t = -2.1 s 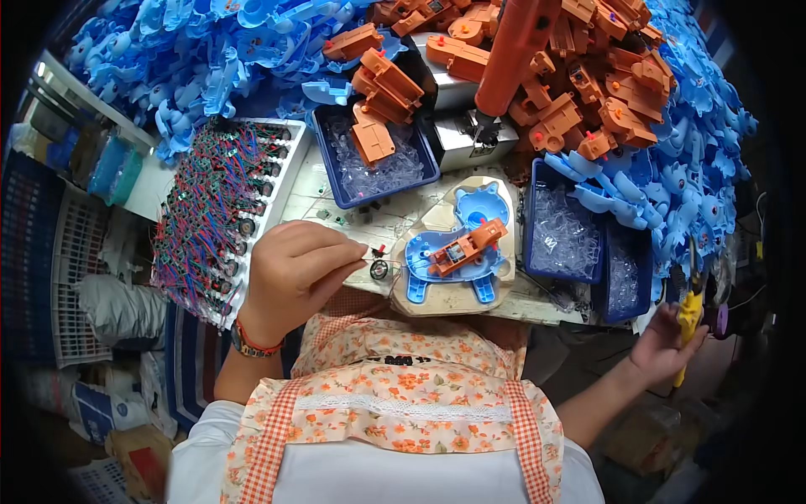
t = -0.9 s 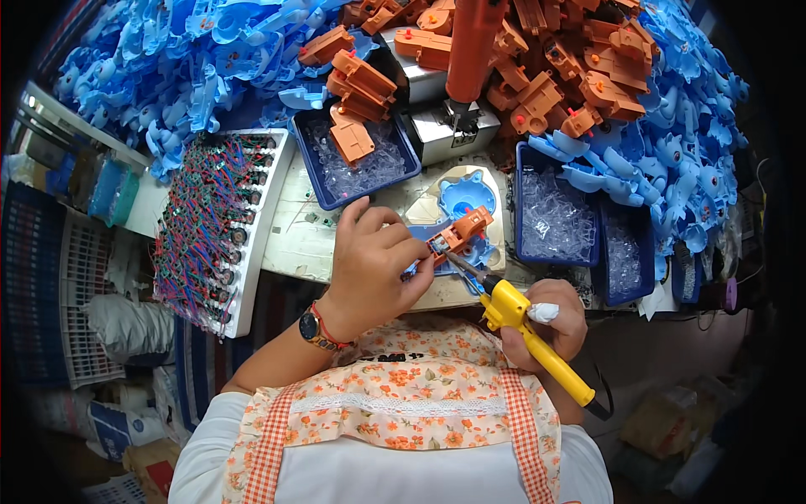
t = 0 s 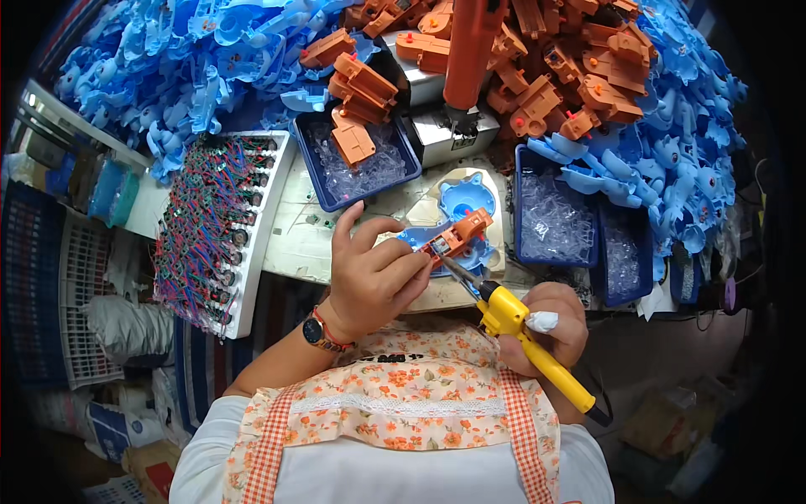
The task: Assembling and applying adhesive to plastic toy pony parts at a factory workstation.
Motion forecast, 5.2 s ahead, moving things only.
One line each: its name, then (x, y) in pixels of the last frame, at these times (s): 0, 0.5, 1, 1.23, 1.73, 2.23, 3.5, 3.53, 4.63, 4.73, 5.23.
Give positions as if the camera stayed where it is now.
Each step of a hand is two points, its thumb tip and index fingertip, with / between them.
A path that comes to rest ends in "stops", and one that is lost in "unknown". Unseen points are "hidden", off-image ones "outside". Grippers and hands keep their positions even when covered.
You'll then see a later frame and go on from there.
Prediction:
yellow soldering gun: (510, 318) (507, 319) (530, 302) (531, 248) (490, 241) (486, 242) (534, 303) (534, 303) (518, 313) (518, 314) (509, 314)
left hand: (420, 264)/(423, 262) (420, 263)/(422, 261) (420, 264)/(421, 263) (424, 273)/(428, 269) (430, 279)/(434, 274) (430, 283)/(439, 280) (424, 262)/(425, 259) (423, 262)/(425, 259) unknown
right hand: (496, 336)/(538, 316) (493, 337)/(532, 319) (492, 360)/(536, 296) (500, 285)/(507, 258) (455, 278)/(460, 267) (461, 281)/(455, 267) (535, 325)/(561, 286) (534, 327)/(560, 288) (510, 341)/(538, 313) (512, 341)/(542, 312) (502, 338)/(534, 318)

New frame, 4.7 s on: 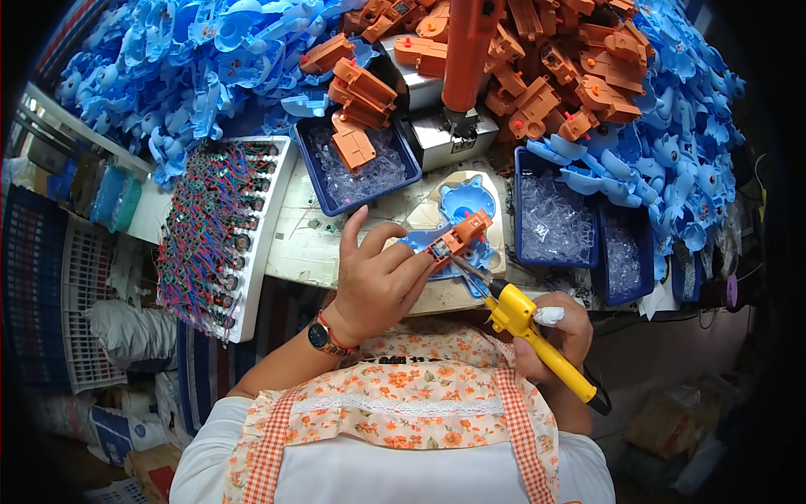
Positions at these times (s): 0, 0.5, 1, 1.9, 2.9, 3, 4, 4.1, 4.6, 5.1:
yellow soldering gun: (519, 315) (510, 316) (515, 316) (525, 313) (569, 303) (570, 304) (562, 300) (554, 309) (526, 327) (520, 328)
right hand: (513, 343)/(543, 313) (503, 340)/(534, 319) (513, 345)/(538, 313) (521, 342)/(549, 314) (568, 331)/(603, 300) (569, 331)/(604, 300) (560, 330)/(592, 300) (553, 338)/(585, 304) (518, 350)/(550, 324) (513, 350)/(544, 325)

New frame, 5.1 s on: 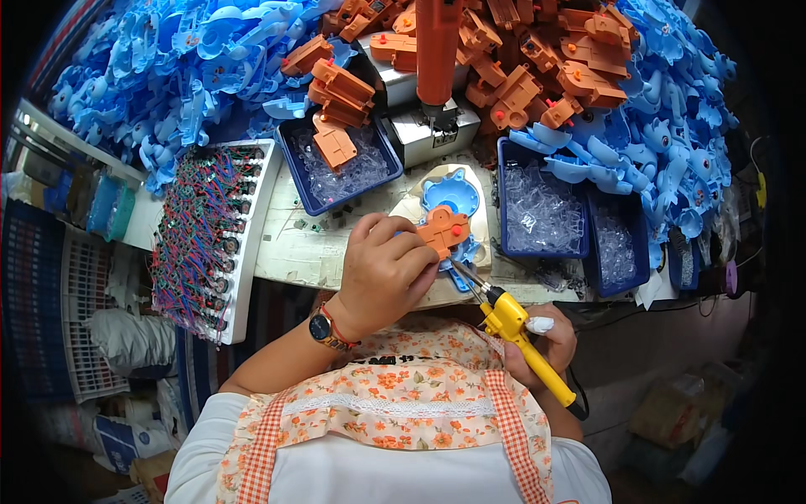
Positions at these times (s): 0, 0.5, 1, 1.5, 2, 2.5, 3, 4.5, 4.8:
yellow soldering gun: (509, 321) (508, 320) (511, 321) (507, 320) (508, 319) (508, 320) (507, 320) (546, 311) (516, 317)
right hand: (503, 344)/(533, 318) (501, 345)/(530, 318) (504, 347)/(534, 318) (500, 346)/(531, 317) (503, 345)/(531, 317) (501, 345)/(533, 318) (502, 346)/(533, 318) (548, 337)/(575, 304) (512, 346)/(543, 316)

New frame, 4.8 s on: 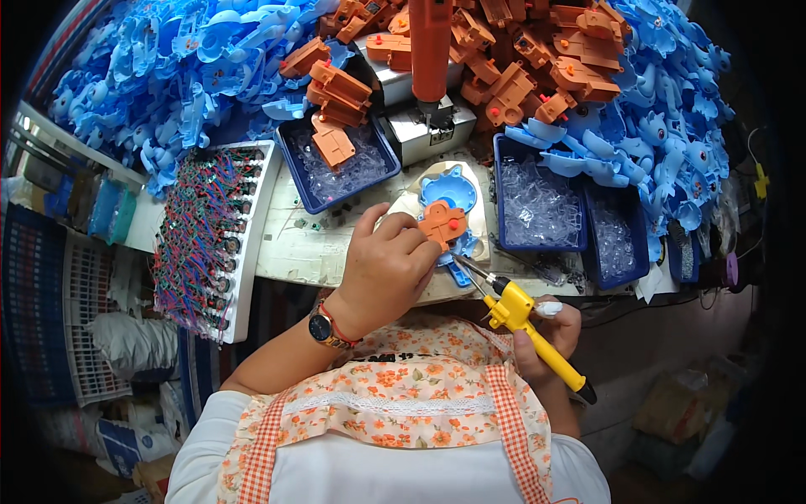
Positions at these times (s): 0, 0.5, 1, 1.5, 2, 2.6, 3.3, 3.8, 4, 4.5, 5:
yellow soldering gun: (515, 311) (506, 311) (506, 313) (504, 312) (504, 311) (506, 305) (516, 306) (512, 307) (512, 304) (516, 304) (560, 296)
right hand: (512, 341)/(542, 310) (500, 333)/(531, 312) (502, 337)/(528, 315) (500, 334)/(530, 314) (502, 332)/(532, 310) (504, 327)/(532, 305) (510, 332)/(542, 303) (509, 338)/(535, 305) (508, 328)/(538, 300) (512, 328)/(541, 302) (562, 321)/(592, 290)

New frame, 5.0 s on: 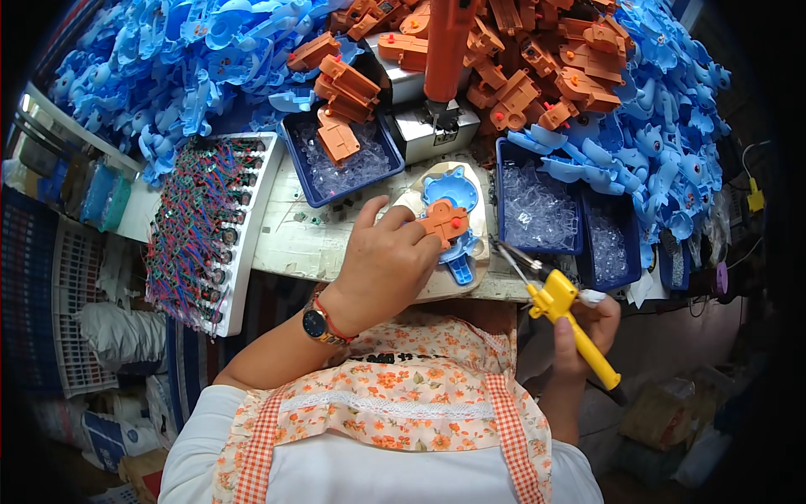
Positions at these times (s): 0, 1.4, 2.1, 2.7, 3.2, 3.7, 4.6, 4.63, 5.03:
yellow soldering gun: (557, 300) (677, 271) stops
orange plastic gearbox: (438, 226) (436, 237) (430, 242) (418, 281) (428, 280) stops
small round speaker with wire harness: hidden (359, 266) (364, 266) (316, 217) (396, 214) (400, 215) (320, 246) (319, 247) (336, 235)
left hand: (429, 257)/(426, 251) (377, 272)/(372, 253) (360, 284)/(378, 304) (345, 240)/(370, 225) (398, 253)/(420, 264) (397, 247)/(402, 204) (365, 211)/(399, 210) (366, 211)/(398, 211) (393, 225)/(421, 226)
right hand: (559, 324)/(588, 295) (675, 285)/(670, 283) (471, 240)/(429, 218) (450, 304)/(432, 292) (404, 214)/(393, 180) (427, 211)/(432, 198) (423, 223)/(423, 215) (423, 223)/(423, 214) (406, 207)/(397, 191)

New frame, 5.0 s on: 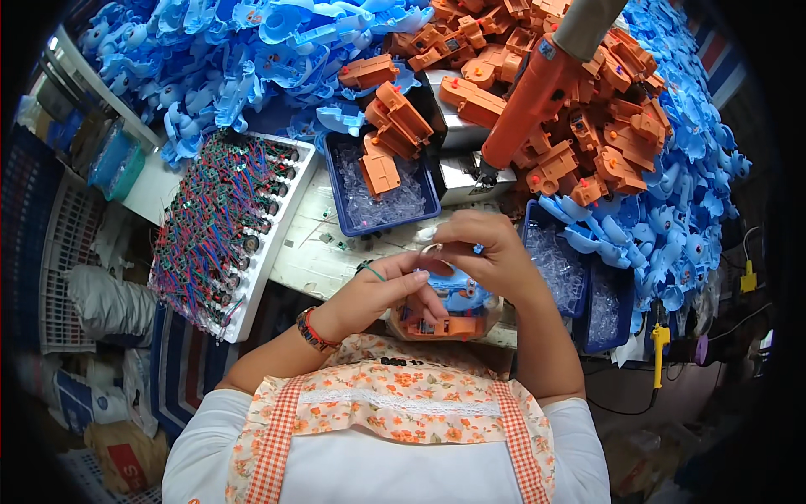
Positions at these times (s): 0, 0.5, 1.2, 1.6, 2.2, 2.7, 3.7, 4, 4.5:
orange plastic gearbox: (445, 325) (445, 325) (445, 325) (445, 325) (445, 325) (445, 325) (448, 309) (448, 291) (448, 291)
small round speaker with wire harness: (364, 267) (359, 269) (349, 266) (385, 281) (364, 286) (366, 281) (382, 241) (387, 233) (369, 252)
left hand: (424, 271)/(446, 272) (420, 262)/(432, 272) (419, 292)/(426, 281) (430, 292)/(443, 279) (422, 283)/(423, 278) (430, 277)/(429, 271) (444, 251)/(440, 244) (448, 244)/(445, 235) (441, 266)/(436, 240)
right hand: (438, 255)/(433, 239) (431, 279)/(433, 260) (452, 282)/(448, 272) (455, 290)/(452, 277) (454, 280)/(449, 275) (448, 284)/(444, 277) (466, 328)/(450, 317) (462, 317)/(448, 295) (462, 321)/(454, 299)

